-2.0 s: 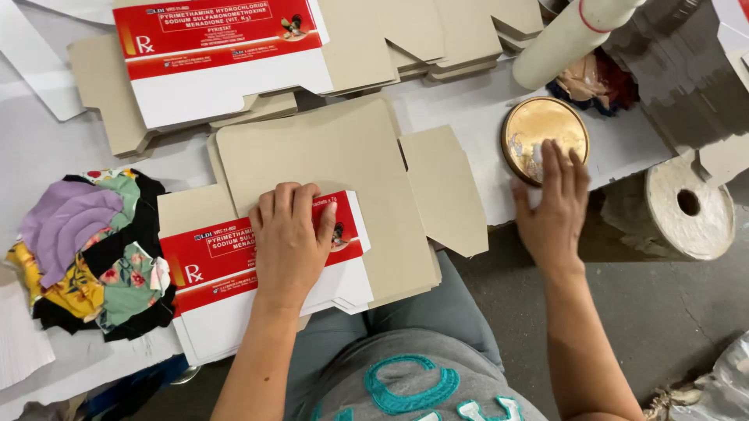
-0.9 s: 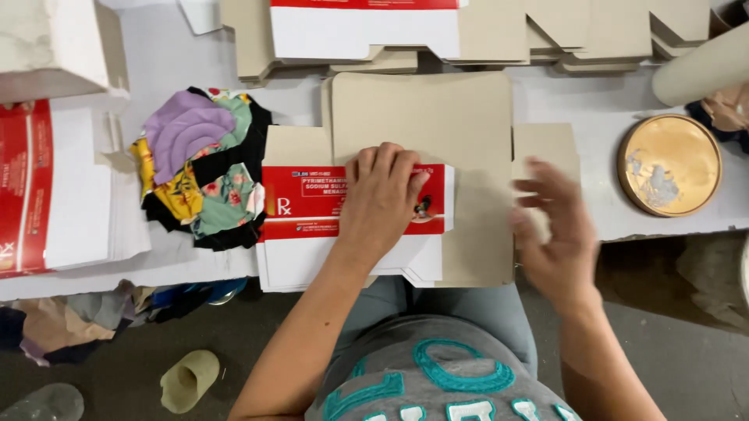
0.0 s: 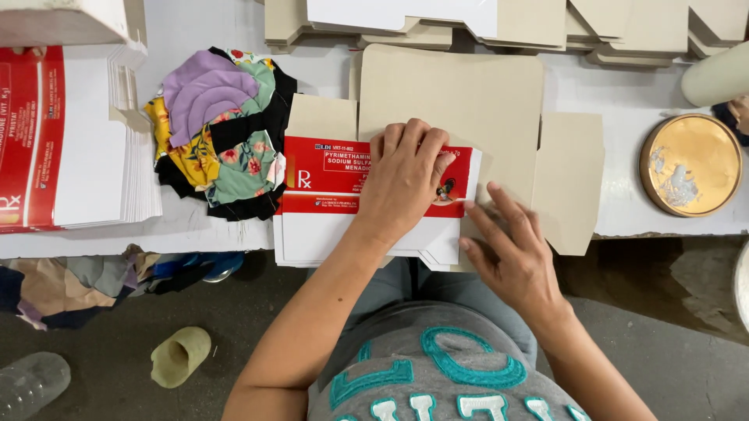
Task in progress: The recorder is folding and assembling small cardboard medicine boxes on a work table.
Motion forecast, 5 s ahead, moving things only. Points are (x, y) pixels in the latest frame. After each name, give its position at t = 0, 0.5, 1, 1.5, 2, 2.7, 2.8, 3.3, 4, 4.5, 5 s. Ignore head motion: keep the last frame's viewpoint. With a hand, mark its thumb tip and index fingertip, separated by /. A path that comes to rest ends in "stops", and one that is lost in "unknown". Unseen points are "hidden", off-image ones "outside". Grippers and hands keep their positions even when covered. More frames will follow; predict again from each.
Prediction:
red and white medicine carton: (451, 16) (451, 16) (451, 16) (451, 16) (451, 16) (451, 16) (451, 16) (451, 16) (435, 138) (424, 160) (433, 157)
left hand: (453, 156)/(442, 143) (451, 155)/(438, 143) (450, 163)/(440, 148) (457, 169)/(438, 146) (459, 168)/(441, 144) (467, 191)/(468, 148) (464, 192)/(468, 146) (476, 211)/(470, 142) (461, 201)/(451, 139) (289, 110)/(281, 69) (360, 160)/(339, 112)
right hand: (464, 238)/(469, 204) (461, 255)/(468, 218) (491, 176)/(491, 128) (563, 190)/(618, 162) (537, 199)/(583, 138) (468, 192)/(501, 139) (458, 194)/(506, 135) (453, 214)/(498, 109) (477, 243)/(475, 166) (443, 206)/(479, 142) (435, 243)/(475, 147)

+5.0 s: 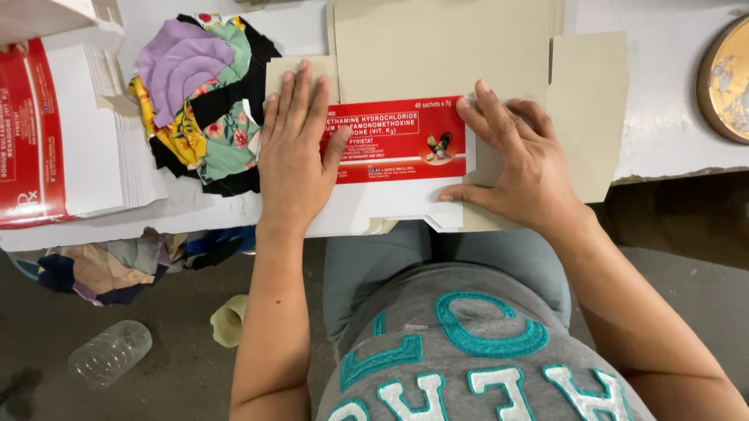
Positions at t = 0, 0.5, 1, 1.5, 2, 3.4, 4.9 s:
red and white medicine carton: (435, 111) (427, 113) (421, 114) (413, 116) (416, 118) (422, 122) (416, 109)
left hand: (350, 125)/(322, 74) (438, 113)/(435, 76) (451, 114)/(443, 90) (452, 114)/(443, 89) (449, 111)/(441, 92) (444, 115)/(441, 95) (478, 159)/(464, 92)
right hand: (443, 206)/(474, 93) (439, 203)/(488, 83) (453, 166)/(469, 98) (447, 173)/(468, 104) (454, 236)/(466, 174) (626, 116)/(689, 56) (445, 199)/(499, 73)

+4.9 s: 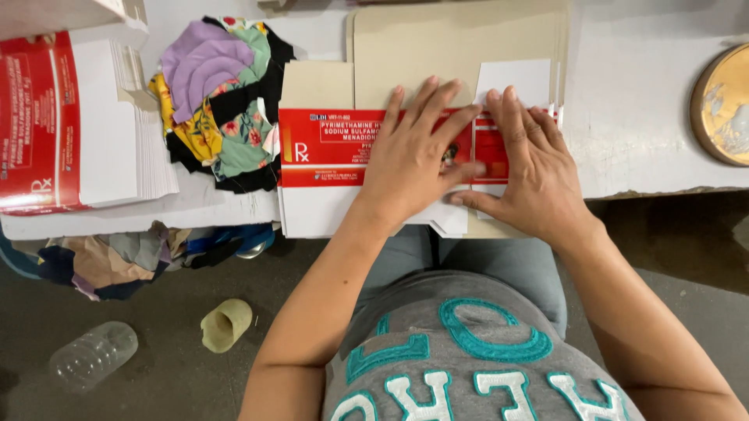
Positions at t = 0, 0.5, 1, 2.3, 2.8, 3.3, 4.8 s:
red and white medicine carton: hidden outside (441, 105) (443, 105) (439, 116) (463, 118) (429, 110)
left hand: (485, 172)/(475, 107) (483, 183)/(476, 107) (396, 134)/(385, 77) (375, 138)/(334, 77) (426, 115)/(430, 78) (467, 117)/(452, 92) (462, 112)/(454, 90)
right hand: (451, 209)/(513, 91) outside (481, 168)/(491, 107) (461, 201)/(493, 98) (446, 202)/(487, 107) (722, 162)/outside (467, 167)/(478, 118)

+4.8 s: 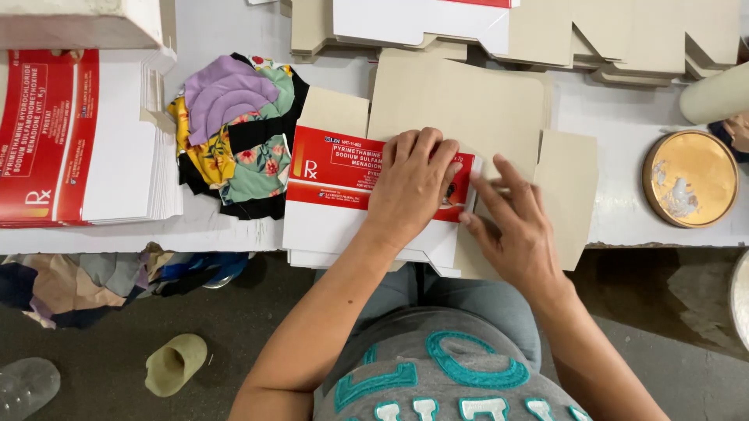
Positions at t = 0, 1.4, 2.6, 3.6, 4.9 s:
multicolored patchwork rag: (236, 136) (236, 136) (236, 136) (236, 136) (436, 207)
left hand: (458, 166)/(452, 146) (449, 164)/(447, 150) (451, 168)/(452, 148) (410, 184)/(378, 126) (454, 197)/(463, 159)
right hand: (460, 215)/(474, 173) (560, 212)/(614, 174) (480, 197)/(490, 147) (442, 242)/(498, 144) (489, 208)/(509, 145)

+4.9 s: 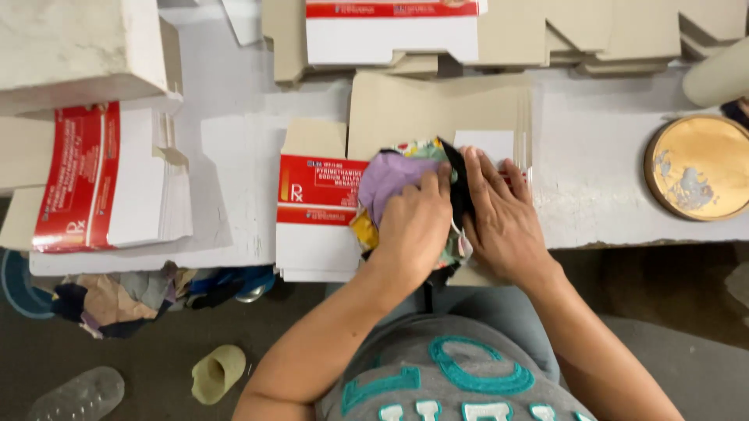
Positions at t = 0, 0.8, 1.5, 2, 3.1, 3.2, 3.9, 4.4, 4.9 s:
red and white medicine carton: (421, 170) (415, 165) (415, 185) hidden hidden hidden hidden hidden hidden
red and white medicine carton: (442, 29) (442, 29) (439, 40) (412, 166) (422, 164) (421, 165) (435, 172) (431, 159) (425, 161)
multicolored patchwork rag: (410, 210) (247, 147) (233, 152) stops
left hand: (435, 199)/(440, 161) (331, 143)/(329, 133) (455, 226)/(450, 161) (403, 191)/(385, 140) (417, 170)/(424, 140) (435, 167)/(431, 144) (451, 173)/(432, 150) (452, 163)/(445, 136) (453, 167)/(448, 142)
right hand: (467, 208)/(476, 145) (429, 232)/(473, 140) (480, 80)/(456, 9) (451, 216)/(458, 157) (428, 240)/(465, 159) (439, 235)/(475, 157) (669, 201)/(706, 175) (483, 216)/(498, 157) (448, 207)/(466, 152)

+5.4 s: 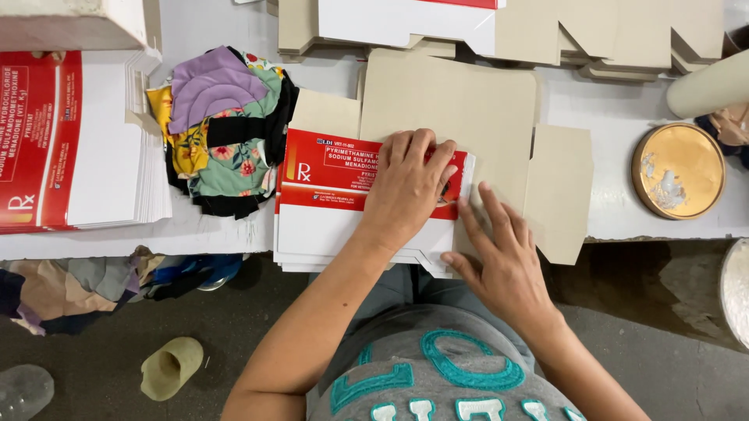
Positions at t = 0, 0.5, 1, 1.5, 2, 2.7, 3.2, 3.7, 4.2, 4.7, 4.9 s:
multicolored patchwork rag: (222, 131) (222, 131) (222, 131) (222, 131) (222, 131) (222, 131) (222, 131) (227, 133) (406, 191) (402, 217) (402, 246)
left hand: (452, 170)/(449, 145) (451, 171)/(447, 146) (452, 170)/(447, 145) (447, 168)/(444, 147) (447, 169)/(442, 148) (445, 171)/(442, 146) (302, 135)/(307, 107) (268, 127)/(254, 95) (437, 194)/(452, 157) (444, 223)/(443, 196) (445, 253)/(443, 224)
right hand: (442, 259)/(462, 201) (444, 271)/(461, 218) (456, 222)/(479, 166) (564, 204)/(620, 163) (573, 209)/(639, 169) (494, 209)/(537, 145) (469, 204)/(504, 147) (464, 203)/(501, 148) (473, 200)/(500, 145) (476, 200)/(493, 150) (473, 201)/(492, 152)

